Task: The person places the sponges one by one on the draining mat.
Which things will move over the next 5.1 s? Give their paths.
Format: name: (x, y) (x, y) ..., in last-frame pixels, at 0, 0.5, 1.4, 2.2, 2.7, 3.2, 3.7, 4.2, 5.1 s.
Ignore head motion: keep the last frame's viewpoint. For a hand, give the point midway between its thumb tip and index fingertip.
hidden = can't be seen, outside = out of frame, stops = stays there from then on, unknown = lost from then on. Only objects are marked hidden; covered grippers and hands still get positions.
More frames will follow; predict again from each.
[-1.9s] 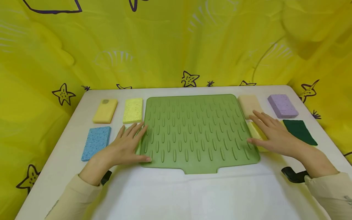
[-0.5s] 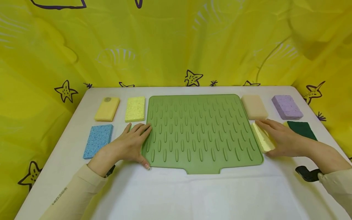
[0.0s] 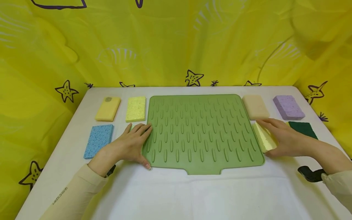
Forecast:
pale yellow sponge: (267, 136) (265, 134) (250, 135) (228, 137) (212, 139) (208, 140) (200, 140) (188, 143) (169, 142)
right hand: (265, 137) (259, 133) (242, 134) (221, 136) (208, 139) (204, 140) (195, 140) (183, 143) (162, 142)

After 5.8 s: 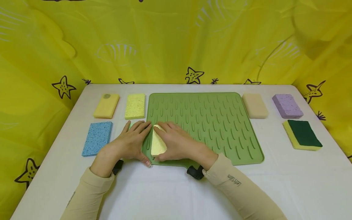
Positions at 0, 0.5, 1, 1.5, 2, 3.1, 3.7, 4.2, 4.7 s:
right hand: (157, 142) (157, 145) (159, 146) (182, 141) (200, 138) (226, 135) (241, 133) (261, 131) (275, 131)

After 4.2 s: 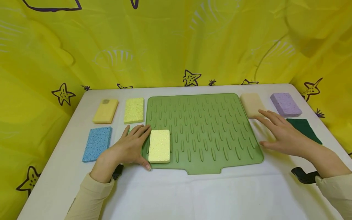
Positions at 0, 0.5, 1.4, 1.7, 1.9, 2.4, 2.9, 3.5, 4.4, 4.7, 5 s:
green and yellow scouring sponge: (302, 133) (302, 133) (302, 133) (302, 133) (301, 133) (300, 133) (299, 132) (292, 129) (273, 126) (267, 127) (258, 129)
right hand: (259, 131) (273, 130) (283, 130) (285, 130) (287, 131) (294, 131) (292, 131) (285, 128) (268, 124) (261, 125) (252, 127)

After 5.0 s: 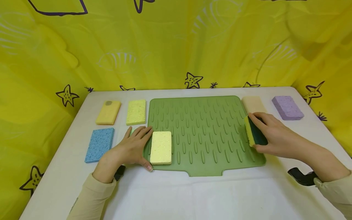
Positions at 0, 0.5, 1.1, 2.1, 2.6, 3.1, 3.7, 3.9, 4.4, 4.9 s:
green and yellow scouring sponge: (259, 131) (243, 134) (227, 135) (204, 142) (195, 145) (191, 147) stops
right hand: (254, 129) (238, 132) (222, 134) (198, 140) (189, 144) (183, 146) (183, 147) (185, 147) (187, 147) (206, 132)

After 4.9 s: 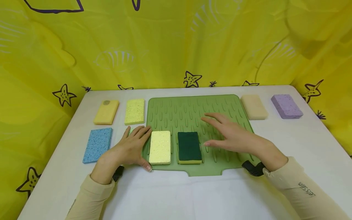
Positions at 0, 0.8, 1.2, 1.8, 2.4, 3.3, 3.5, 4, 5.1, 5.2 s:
right hand: (205, 131) (229, 121) (240, 116) (249, 113) (247, 110) (248, 110) (249, 108) (250, 106) stops

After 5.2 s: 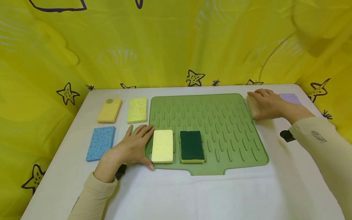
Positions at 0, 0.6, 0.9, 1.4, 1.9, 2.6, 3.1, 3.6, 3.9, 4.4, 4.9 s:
beige sponge: (259, 106) (261, 106) (261, 107) (259, 108) (253, 112) (247, 118) (239, 124) (234, 131) (231, 134) (225, 142) (219, 144)
right hand: (255, 105) (256, 106) (255, 107) (253, 109) (248, 117) (243, 124) (235, 128) (229, 132) (226, 135) (220, 141) (214, 144)

